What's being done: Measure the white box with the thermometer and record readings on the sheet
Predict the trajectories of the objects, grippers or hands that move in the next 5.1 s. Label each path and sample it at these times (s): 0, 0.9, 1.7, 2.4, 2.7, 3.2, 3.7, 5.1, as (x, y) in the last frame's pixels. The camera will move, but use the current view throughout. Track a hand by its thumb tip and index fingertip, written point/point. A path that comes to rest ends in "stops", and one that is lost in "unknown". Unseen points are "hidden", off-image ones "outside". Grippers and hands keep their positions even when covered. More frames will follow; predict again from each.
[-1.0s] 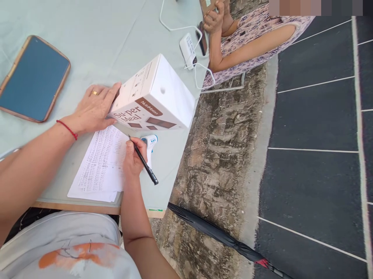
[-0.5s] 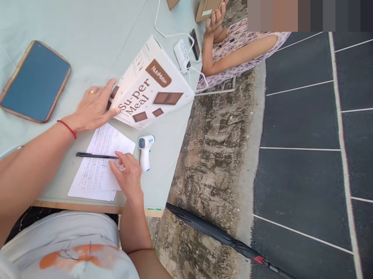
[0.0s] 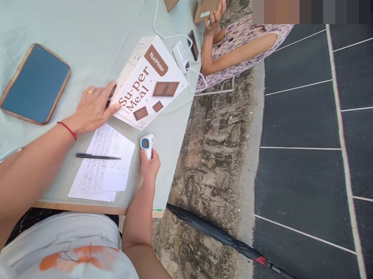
white Super Meal box: (148, 85) (150, 83) (150, 85) (150, 94) (149, 100) stops
black pen: (98, 157) (98, 157) (98, 157) (98, 157) (99, 156) (155, 160) (136, 155) (135, 155)
white and blue infrared thermometer: (147, 146) (142, 131) (149, 141) (145, 148) stops
left hand: (123, 106)/(119, 87) (122, 107)/(120, 87) (123, 110)/(119, 89) (124, 117)/(119, 88) (121, 127)/(119, 91) (121, 133)/(121, 91) (122, 134)/(121, 91) (118, 132)/(119, 90)
right hand: (143, 150)/(147, 150) (140, 136)/(132, 132) (137, 147)/(137, 147) (141, 152)/(148, 150) (114, 157)/(111, 154) (134, 148)/(136, 151) (122, 143)/(120, 144) (122, 144)/(118, 144)

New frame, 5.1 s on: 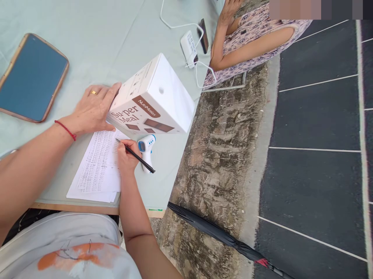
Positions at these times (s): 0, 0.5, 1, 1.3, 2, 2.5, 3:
black pen: (136, 156) (137, 156) (136, 155) (136, 155) (137, 156) (135, 160) (111, 158)
left hand: (119, 130)/(120, 86) (115, 130)/(120, 86) (120, 131)/(120, 86) (121, 130)/(120, 86) (120, 132)/(122, 87) (120, 126)/(121, 87) (112, 119)/(119, 85)
right hand: (122, 144)/(119, 144) (124, 144)/(121, 144) (123, 143)/(120, 144) (123, 143)/(120, 144) (124, 144)/(121, 144) (127, 143)/(125, 140) (127, 160)/(123, 156)

